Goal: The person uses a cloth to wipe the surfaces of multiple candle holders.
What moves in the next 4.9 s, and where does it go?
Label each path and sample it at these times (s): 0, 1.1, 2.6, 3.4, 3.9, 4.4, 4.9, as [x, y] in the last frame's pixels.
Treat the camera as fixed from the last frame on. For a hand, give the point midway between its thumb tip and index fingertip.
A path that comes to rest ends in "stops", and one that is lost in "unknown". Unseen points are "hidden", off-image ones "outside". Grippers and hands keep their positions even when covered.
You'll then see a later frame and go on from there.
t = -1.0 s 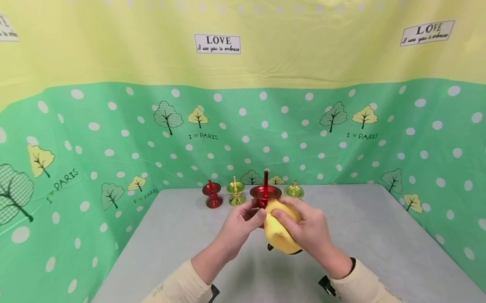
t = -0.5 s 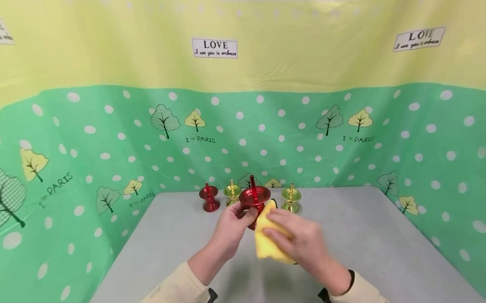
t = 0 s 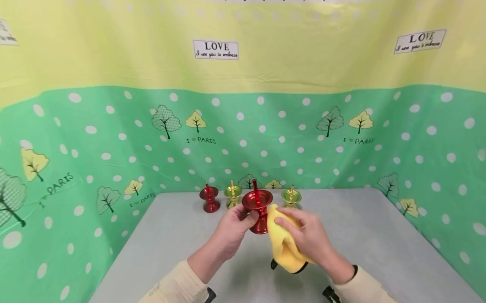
red metallic candle holder: [258, 209] [257, 204] [253, 203] [253, 198] [253, 196] [255, 203] [254, 217]
yellow cloth with black trim: [286, 241] [274, 237] [269, 231] [267, 231] [266, 221] [267, 239] [289, 257]
left hand: [259, 209] [259, 202] [254, 202] [253, 200] [256, 200] [258, 206] [257, 217]
right hand: [269, 222] [270, 228] [262, 229] [260, 223] [263, 221] [264, 229] [271, 232]

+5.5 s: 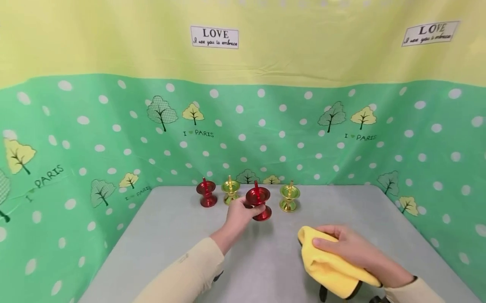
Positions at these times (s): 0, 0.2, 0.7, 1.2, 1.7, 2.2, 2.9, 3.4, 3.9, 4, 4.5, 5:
red metallic candle holder: [259, 201] [265, 196] stops
gold metallic candle holder: [231, 191] [231, 191] [231, 191] [231, 191] [231, 190] [232, 193] [258, 218] [259, 228] [234, 211] [240, 213] [255, 231] [261, 236]
yellow cloth with black trim: [330, 265] [349, 259] [364, 260] [364, 263] [354, 260] [353, 260] [294, 221] [308, 229] [329, 226] [317, 232] [272, 241] [279, 242]
left hand: [262, 205] [265, 201] [265, 198] [254, 204] [225, 190] [227, 188] [270, 222] [271, 232] [239, 203] [243, 203] [261, 216] [264, 223]
right hand: [310, 238] [330, 231] [348, 231] [349, 233] [340, 233] [336, 231] [272, 218] [269, 230] [316, 198] [308, 202] [265, 232] [274, 235]

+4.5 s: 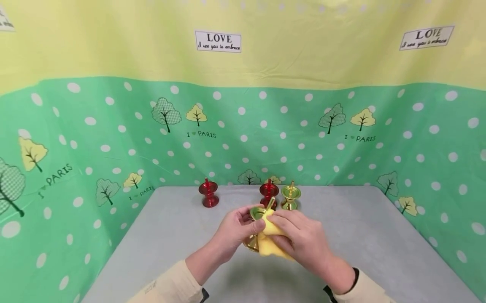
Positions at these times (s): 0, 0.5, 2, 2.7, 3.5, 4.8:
gold metallic candle holder: [258, 226] [264, 230] [260, 237] [264, 219] [267, 219] [262, 206]
yellow cloth with black trim: [273, 237] [281, 237] [281, 245] [284, 236] [291, 240] [275, 227]
right hand: [267, 228] [275, 231] [278, 238] [279, 219] [281, 217] [268, 215]

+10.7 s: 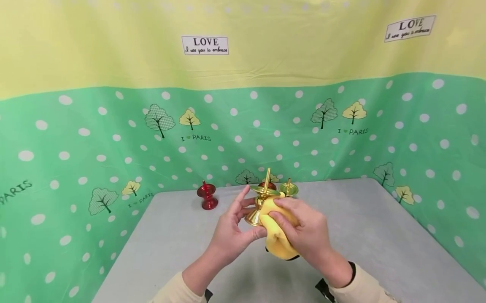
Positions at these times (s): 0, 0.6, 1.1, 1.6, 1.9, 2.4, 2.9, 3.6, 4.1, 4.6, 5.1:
gold metallic candle holder: [261, 201] [258, 204] [258, 205] [257, 210] [259, 216] [256, 214] [256, 216] [255, 214] [252, 213] [256, 218] [258, 217]
yellow cloth with black trim: [279, 228] [274, 229] [277, 229] [279, 231] [281, 232] [282, 238] [285, 243] [271, 246] [270, 243] [287, 249] [274, 242]
right hand: [269, 210] [268, 215] [266, 214] [270, 214] [268, 220] [266, 225] [266, 224] [262, 238] [260, 233] [269, 231] [268, 242]

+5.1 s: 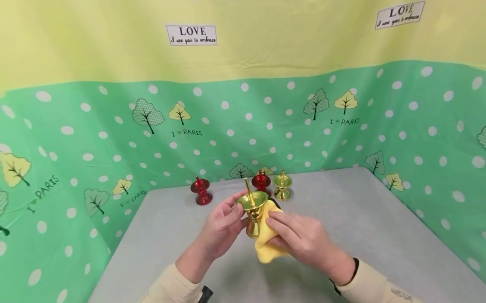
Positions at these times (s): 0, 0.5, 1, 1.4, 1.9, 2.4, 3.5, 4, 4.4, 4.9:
yellow cloth with black trim: [271, 234] [265, 234] [268, 242] [269, 228] [267, 226] [275, 239] [274, 238] [268, 226] [277, 225] [279, 235]

